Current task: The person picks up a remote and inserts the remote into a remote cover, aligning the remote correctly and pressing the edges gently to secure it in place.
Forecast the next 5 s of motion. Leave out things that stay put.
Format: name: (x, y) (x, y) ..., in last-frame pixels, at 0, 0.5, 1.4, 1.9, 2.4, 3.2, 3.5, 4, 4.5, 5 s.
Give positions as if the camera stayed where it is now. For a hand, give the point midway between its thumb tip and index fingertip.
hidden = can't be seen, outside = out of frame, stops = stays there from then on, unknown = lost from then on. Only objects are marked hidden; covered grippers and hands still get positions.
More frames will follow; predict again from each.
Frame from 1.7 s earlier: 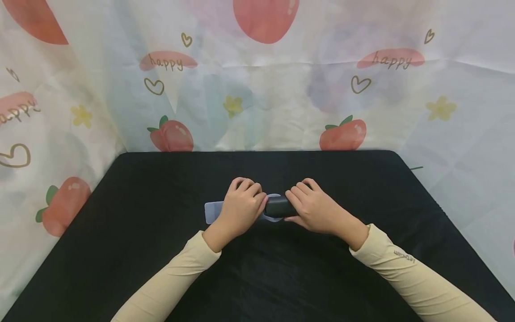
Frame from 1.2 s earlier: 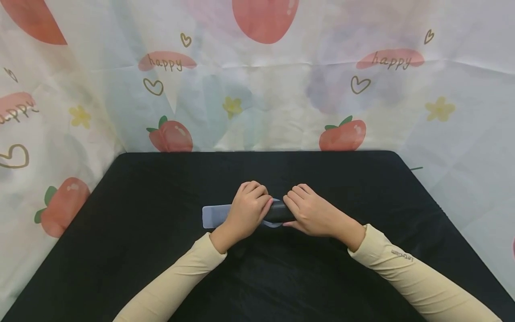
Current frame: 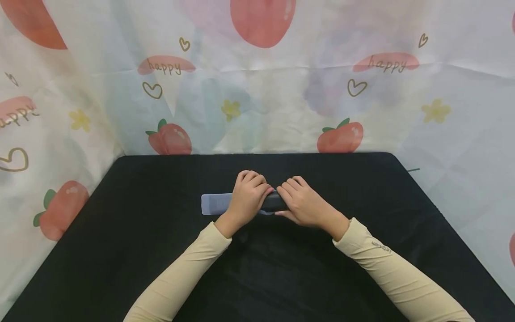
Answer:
black remote control: (273, 202) (282, 185) (280, 186) (278, 188) (277, 202) (274, 202) (275, 200) (277, 203) (278, 208) (281, 199)
lavender silicone remote cover: (222, 204) (252, 173) (254, 173) (251, 174) (219, 188) (217, 198) (220, 212) (218, 207) (226, 204) (224, 197)
right hand: (285, 202) (295, 188) (295, 189) (292, 192) (291, 201) (286, 198) (288, 196) (289, 199) (289, 207) (293, 197)

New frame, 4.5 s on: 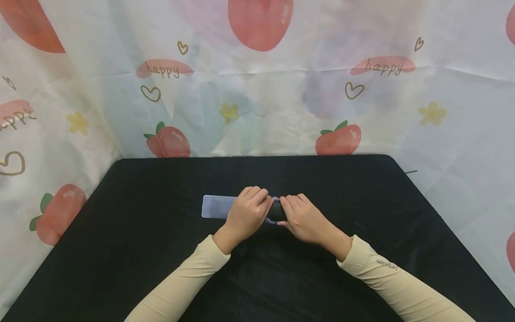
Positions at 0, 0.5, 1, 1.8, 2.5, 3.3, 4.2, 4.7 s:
black remote control: (276, 210) (279, 201) (284, 198) (292, 196) (291, 202) (289, 203) (283, 204) (284, 202)
lavender silicone remote cover: (224, 207) (222, 200) (258, 197) (257, 195) (259, 200) (261, 201) (264, 202) (269, 200)
left hand: (280, 197) (282, 193) (253, 190) (241, 188) (247, 194) (253, 197) (263, 198) (268, 196)
right hand: (287, 209) (292, 199) (297, 197) (305, 196) (304, 201) (302, 201) (296, 203) (294, 201)

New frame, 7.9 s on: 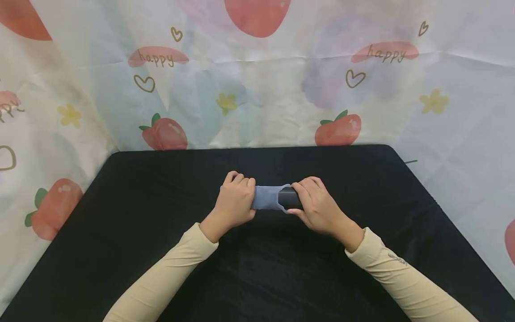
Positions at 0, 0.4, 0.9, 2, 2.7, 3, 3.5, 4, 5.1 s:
black remote control: (289, 198) (287, 199) (286, 186) (283, 198) (287, 219) (286, 218) (286, 208) (289, 209) (291, 210)
lavender silicone remote cover: (265, 198) (265, 200) (263, 191) (261, 198) (259, 211) (259, 212) (258, 205) (262, 207) (268, 206)
left hand: (260, 195) (261, 197) (257, 191) (254, 195) (254, 201) (254, 202) (251, 201) (256, 201) (263, 201)
right hand: (298, 197) (297, 198) (296, 202) (296, 204) (302, 203) (306, 203) (298, 207) (301, 210) (302, 210)

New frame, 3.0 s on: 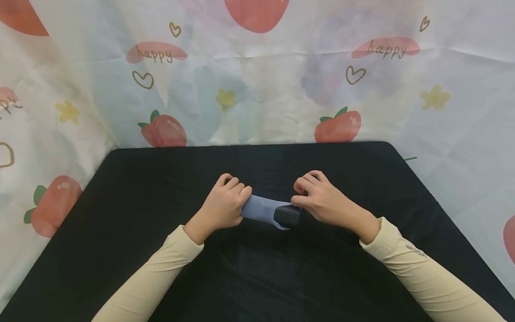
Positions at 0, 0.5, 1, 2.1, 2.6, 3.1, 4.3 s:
black remote control: (286, 216) (285, 205) (289, 207) (291, 207) (287, 204) (285, 181) (283, 171)
lavender silicone remote cover: (258, 209) (257, 202) (262, 204) (268, 204) (266, 201) (261, 185) (258, 181)
left hand: (254, 200) (250, 198) (255, 198) (262, 198) (264, 196) (267, 185) (266, 184)
right hand: (305, 200) (297, 204) (300, 207) (302, 207) (298, 204) (303, 191) (296, 193)

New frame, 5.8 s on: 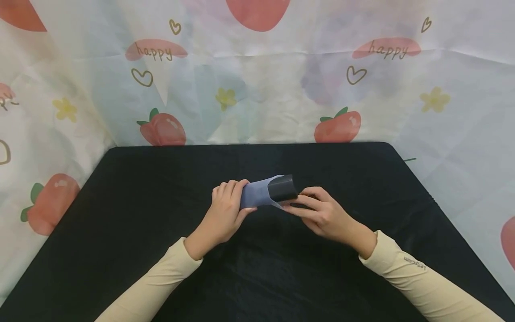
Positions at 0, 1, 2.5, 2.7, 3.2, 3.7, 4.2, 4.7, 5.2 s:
black remote control: (281, 188) (287, 203) (285, 208) (286, 204) (286, 207) (283, 206) (287, 201) (288, 198) (291, 203)
lavender silicone remote cover: (254, 194) (260, 203) (261, 206) (262, 203) (265, 204) (266, 203) stops
left hand: (262, 196) (266, 204) (265, 206) (266, 203) (267, 202) (269, 201) stops
right hand: (300, 208) (312, 212) (313, 213) (313, 215) (310, 209) (300, 208) (302, 205) (302, 205) (304, 194)

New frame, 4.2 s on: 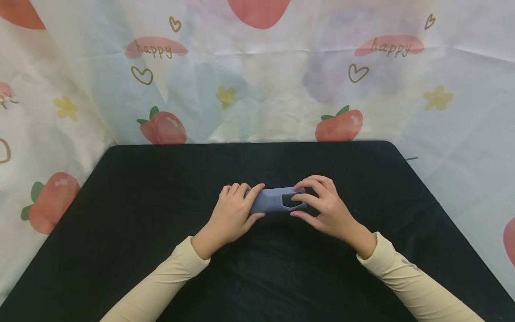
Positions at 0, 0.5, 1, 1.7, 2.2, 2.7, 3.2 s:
black remote control: (288, 200) (288, 198) (291, 203) (296, 201) (305, 193) (299, 156) (318, 149)
lavender silicone remote cover: (269, 200) (271, 199) (270, 201) (271, 199) (276, 191) (274, 157) (294, 152)
left hand: (273, 199) (273, 198) (273, 199) (270, 195) (254, 190) (262, 159) (282, 152)
right hand: (303, 205) (302, 204) (305, 193) (297, 197) (306, 191) (304, 159) (324, 152)

